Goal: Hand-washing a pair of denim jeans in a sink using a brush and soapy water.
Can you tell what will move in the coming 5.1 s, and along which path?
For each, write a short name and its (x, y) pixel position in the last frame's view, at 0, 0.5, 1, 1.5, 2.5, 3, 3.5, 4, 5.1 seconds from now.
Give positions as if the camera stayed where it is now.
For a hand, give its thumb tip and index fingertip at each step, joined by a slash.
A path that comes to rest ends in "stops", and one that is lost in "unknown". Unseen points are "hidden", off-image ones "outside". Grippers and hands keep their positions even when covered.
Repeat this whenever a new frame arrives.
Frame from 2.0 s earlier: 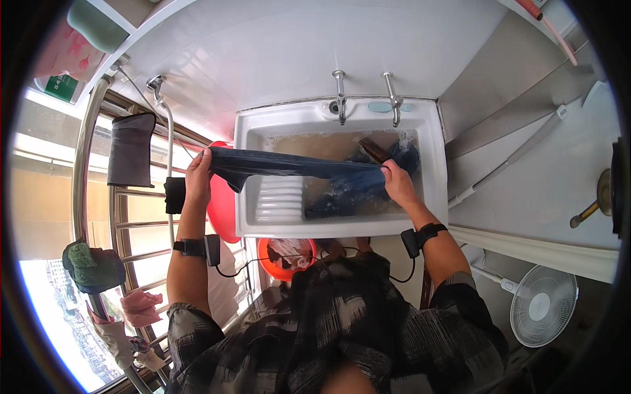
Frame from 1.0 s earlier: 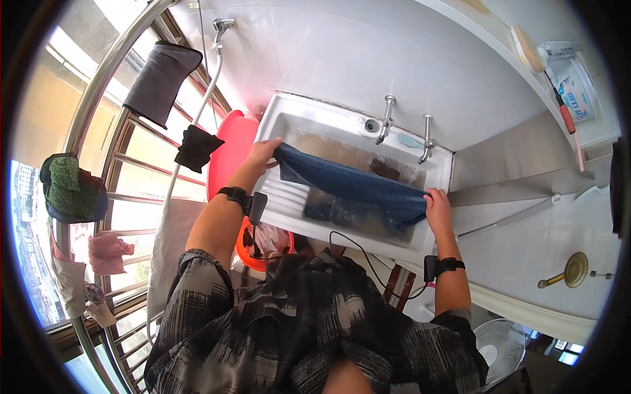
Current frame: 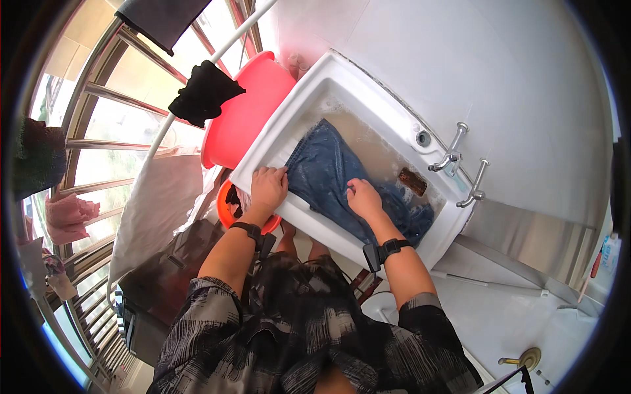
blue denim jeans: (340, 185) (339, 189) (349, 195) (349, 195) (342, 191) (337, 196) (358, 194) (363, 190) (342, 189)
brown wooden scrub brush: (412, 181) (412, 181) (412, 181) (425, 186) (320, 119) (330, 149) (319, 143) (337, 197) (366, 168)
left hand: (285, 175)/(284, 170) (288, 177)/(285, 175) (288, 180)/(287, 173) (292, 183)/(290, 180) (297, 183)/(293, 180) (293, 186)/(289, 181) (281, 176)/(279, 169) (278, 162)/(273, 157) (283, 177)/(282, 175)
right hand: (349, 191)/(350, 185) (347, 155)/(351, 156) (382, 171)/(390, 159) (408, 190)/(408, 175) (319, 131)/(330, 109) (324, 160)/(341, 139) (309, 156)/(329, 139) (328, 201)/(339, 188) (356, 176)/(377, 163)

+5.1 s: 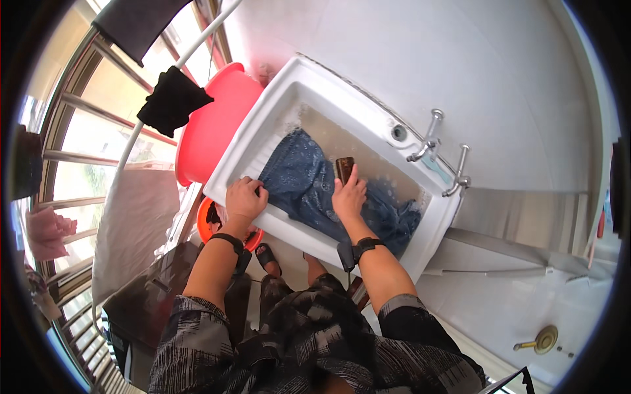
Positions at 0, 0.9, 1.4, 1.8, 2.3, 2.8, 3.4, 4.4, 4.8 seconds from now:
blue denim jeans: (323, 195) (321, 188) (327, 206) (300, 158) (289, 164) (290, 164) (296, 159) (294, 163) (299, 164)
brown wooden scrub brush: (345, 171) (271, 162) (336, 150) hidden hidden hidden hidden hidden hidden
left hand: (261, 188)/(260, 186) (262, 196)/(259, 198) (279, 183)/(274, 183) (346, 193)/(346, 166) (350, 195)/(361, 167) (351, 197)/(357, 177) (368, 180)/(376, 161) (352, 207)/(353, 193) (356, 199)/(355, 189)
right hand: (337, 181)/(356, 165) (278, 175)/(275, 154) (341, 156)/(338, 139) (379, 187)/(371, 162) (384, 187)/(376, 161) (391, 195)/(385, 169) (408, 186)/(404, 163) (382, 196)/(377, 176) (372, 200)/(368, 181)

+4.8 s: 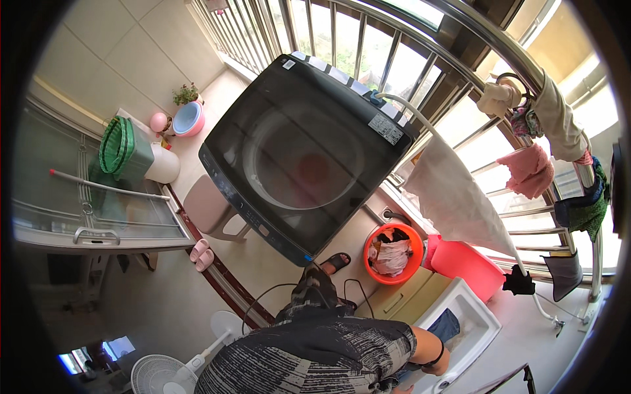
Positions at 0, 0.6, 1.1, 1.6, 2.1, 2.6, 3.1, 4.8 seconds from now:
blue denim jeans: (443, 327) (442, 327) (443, 327) (406, 359) (411, 351) (419, 348) (424, 350) (410, 344)
brown wooden scrub brush: hidden hidden hidden (434, 360) (434, 360) (434, 357) (453, 330) (436, 373)
left hand: (432, 371)/(435, 369) (427, 371)/(430, 370) (424, 372)/(428, 371) (412, 355)/(416, 356) (417, 330)/(423, 330) (421, 319)/(431, 317) (415, 322)/(423, 321) (422, 317)/(425, 317)
right hand: (397, 368)/(408, 364) (390, 374)/(400, 370) (385, 378)/(394, 375) (378, 377)/(384, 375) (383, 364)/(392, 363) (418, 355)/(431, 355) (432, 324)/(446, 320) (396, 352)/(403, 355)

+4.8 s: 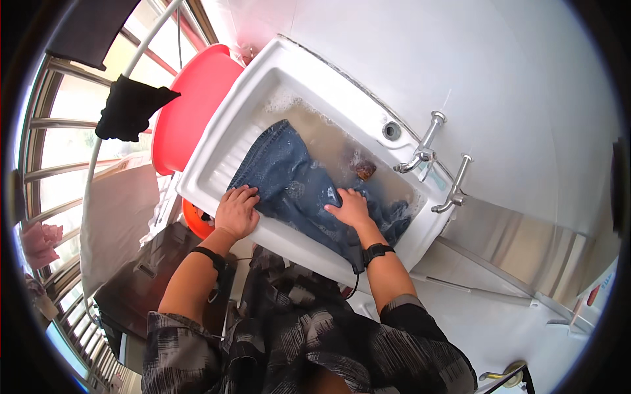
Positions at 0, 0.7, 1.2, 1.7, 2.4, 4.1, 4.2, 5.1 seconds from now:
blue denim jeans: (311, 197) (322, 209) (348, 203) (323, 187) (306, 180) (295, 190) (295, 190) (308, 183)
brown wooden scrub brush: (364, 169) (364, 169) (364, 169) (364, 169) (364, 169) (287, 145) (295, 141) (254, 157)
left hand: (254, 208)/(258, 198) (279, 155)/(287, 150) (269, 133)/(274, 129) (237, 173)/(238, 167) (248, 194)/(250, 181) (250, 219)/(255, 197) stops
right hand: (329, 206)/(340, 186) (351, 233)/(353, 227) (409, 229)/(410, 224) (356, 254)/(355, 245) (306, 204)/(306, 184) (284, 158)/(296, 134) (290, 151)/(304, 129) (261, 166)/(265, 133)

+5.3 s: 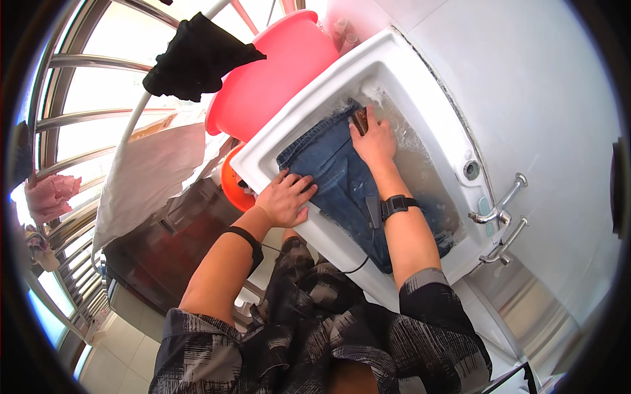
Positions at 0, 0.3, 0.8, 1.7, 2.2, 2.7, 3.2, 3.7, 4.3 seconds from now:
blue denim jeans: (353, 187) (351, 186) (347, 189) (378, 179) (357, 184) (351, 187) (375, 189) (374, 196) (375, 198)
brown wooden scrub brush: (362, 123) (384, 137) (384, 137) (334, 124) (390, 127) (355, 125) (357, 177) (406, 204) (393, 241)
left hand: (302, 209)/(313, 187) (302, 210)/(313, 189) (304, 210)/(312, 189) (302, 209)/(311, 188) (302, 207)/(313, 189) (302, 207)/(310, 193) (307, 198)/(315, 192) (299, 177)/(299, 176) (294, 179)/(299, 169)
right hand: (351, 131)/(370, 108) (357, 125)/(362, 107) (345, 131)/(353, 113) (321, 138)/(345, 117) (373, 128)/(400, 118) (345, 135)/(370, 113) (346, 180)/(373, 166) (387, 206)/(412, 198) (377, 249)/(389, 239)

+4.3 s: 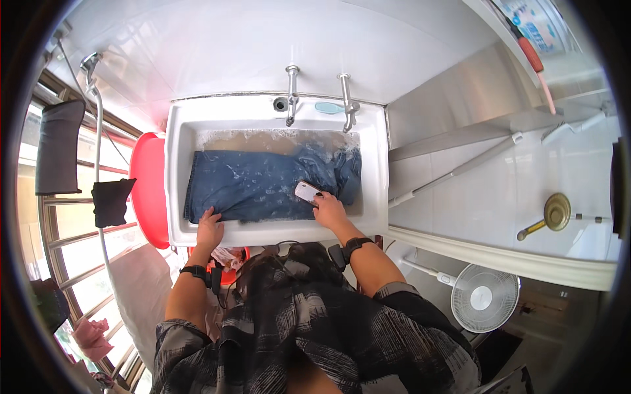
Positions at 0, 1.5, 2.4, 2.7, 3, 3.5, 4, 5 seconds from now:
brown wooden scrub brush: (310, 193) (312, 195) (309, 194) (307, 196) (298, 192) (252, 187) (254, 183) (239, 188)
left hand: (221, 224)/(219, 216) (287, 226)/(286, 220) (238, 221)/(236, 212) (227, 207)/(227, 198) (226, 202)/(228, 183) unknown
right hand: (315, 210)/(315, 196) (344, 221)/(343, 215) (311, 209)/(315, 188) (312, 211)/(314, 189) (300, 208)/(306, 188) (251, 205)/(261, 188) (251, 197)/(267, 185) (238, 202)/(255, 194)

